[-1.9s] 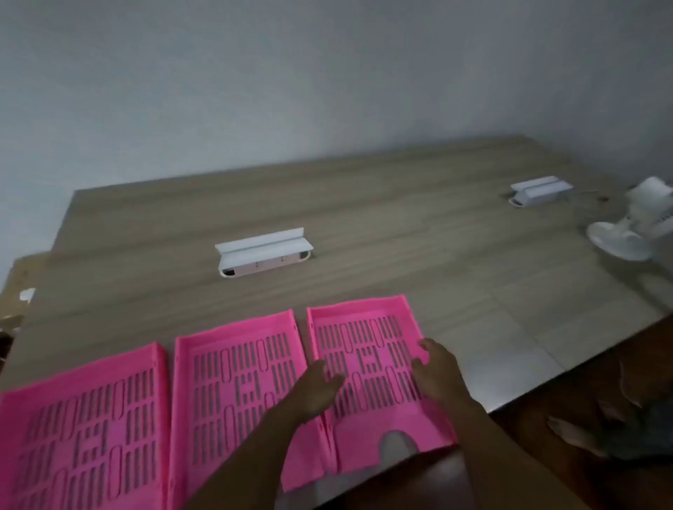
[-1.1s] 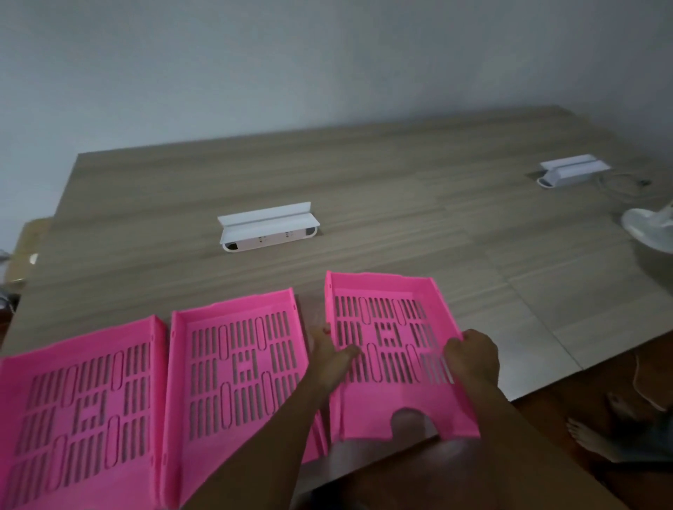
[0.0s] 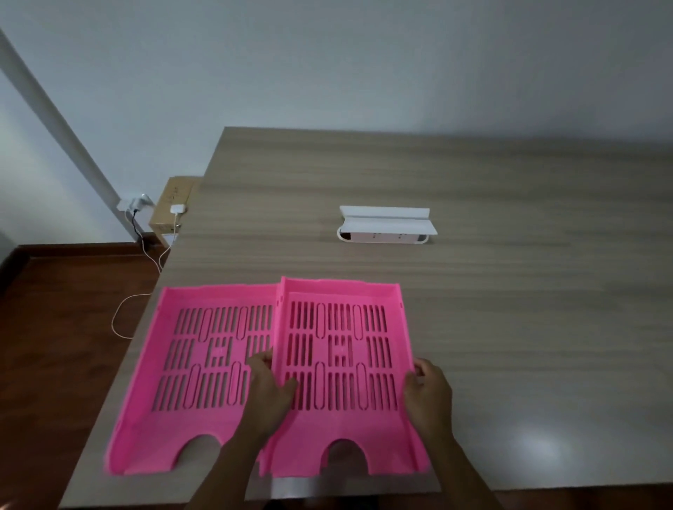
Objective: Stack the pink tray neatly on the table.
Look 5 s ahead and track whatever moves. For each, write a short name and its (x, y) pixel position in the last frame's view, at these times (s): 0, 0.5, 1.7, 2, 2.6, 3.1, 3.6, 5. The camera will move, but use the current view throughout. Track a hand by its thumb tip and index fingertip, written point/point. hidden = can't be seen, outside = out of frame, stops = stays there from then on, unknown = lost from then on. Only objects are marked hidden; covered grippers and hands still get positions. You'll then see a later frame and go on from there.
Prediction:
pink plastic letter tray: (342, 365) (350, 362) (364, 359) (377, 356) (385, 346) (385, 346) (385, 346) hidden
pink plastic letter tray: (213, 364) (213, 364) (213, 364) (213, 364) (213, 364) (218, 366) (219, 359) (393, 339)
left hand: (289, 380)/(280, 359) (300, 378)/(287, 356) (308, 368)/(307, 346) (327, 362)/(327, 343) (307, 339)/(298, 322) (148, 378)/(127, 359) (138, 399)/(130, 381) (341, 355)/(330, 353)
right hand: (414, 372)/(406, 365) (426, 362)/(420, 352) (437, 361)/(423, 360) (451, 361)/(435, 361) (433, 330)/(438, 312) (263, 366)/(276, 346) (250, 368)/(272, 337) (468, 356)/(459, 338)

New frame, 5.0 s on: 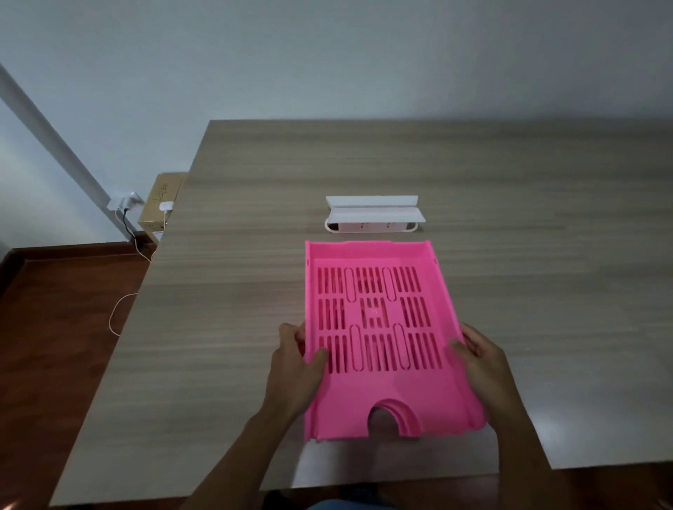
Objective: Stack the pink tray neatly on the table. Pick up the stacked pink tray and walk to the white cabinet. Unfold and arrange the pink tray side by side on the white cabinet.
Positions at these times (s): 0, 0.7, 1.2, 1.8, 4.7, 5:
pink plastic letter tray: (379, 329) (380, 332) (378, 330) (304, 343) hidden hidden
left hand: (321, 347)/(309, 346) (331, 342)/(326, 319) (324, 326)/(312, 316) (251, 378)/(244, 366) unknown
right hand: (450, 344)/(441, 326) (449, 337)/(435, 327) (448, 331)/(429, 339) (354, 322)/(344, 331) unknown

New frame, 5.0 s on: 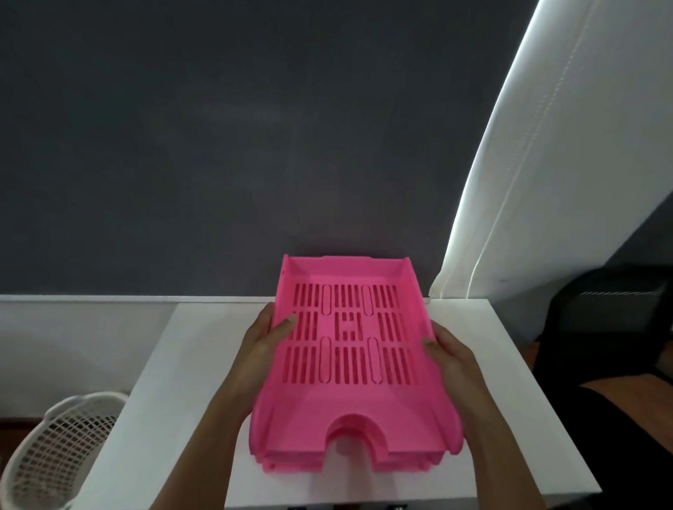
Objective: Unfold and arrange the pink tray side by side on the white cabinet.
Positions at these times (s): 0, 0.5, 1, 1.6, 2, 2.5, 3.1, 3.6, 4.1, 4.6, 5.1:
pink plastic letter tray: (351, 374) (351, 374) (351, 374) (351, 374) (351, 374) (347, 364) (238, 370) (202, 406) (215, 395) stops
pink plastic letter tray: (351, 385) (351, 385) (351, 385) (351, 385) (351, 385) (351, 385) (351, 385) (351, 385) (351, 385) (354, 368) (362, 365)
pink plastic letter tray: (349, 349) (440, 339) (494, 370) (486, 380) stops
left hand: (294, 322)/(305, 314) (401, 314)/(394, 291) (486, 338)/(446, 321) (475, 344)/(442, 315) (394, 326)/(377, 302) (303, 341)/(303, 334) (157, 352)/(166, 342) (108, 387)/(119, 382) (181, 363)/(162, 347) (295, 400)/(277, 360) (303, 379)/(287, 340)
right hand: (423, 341)/(409, 325) (535, 338)/(521, 320) (592, 364)/(582, 343) (567, 344)/(556, 327) (457, 329)/(454, 307) (408, 346)/(408, 323) (283, 356)/(301, 326) (222, 385)/(254, 352) (285, 377)/(300, 338) (421, 397)/(439, 365) (431, 405)/(436, 354)

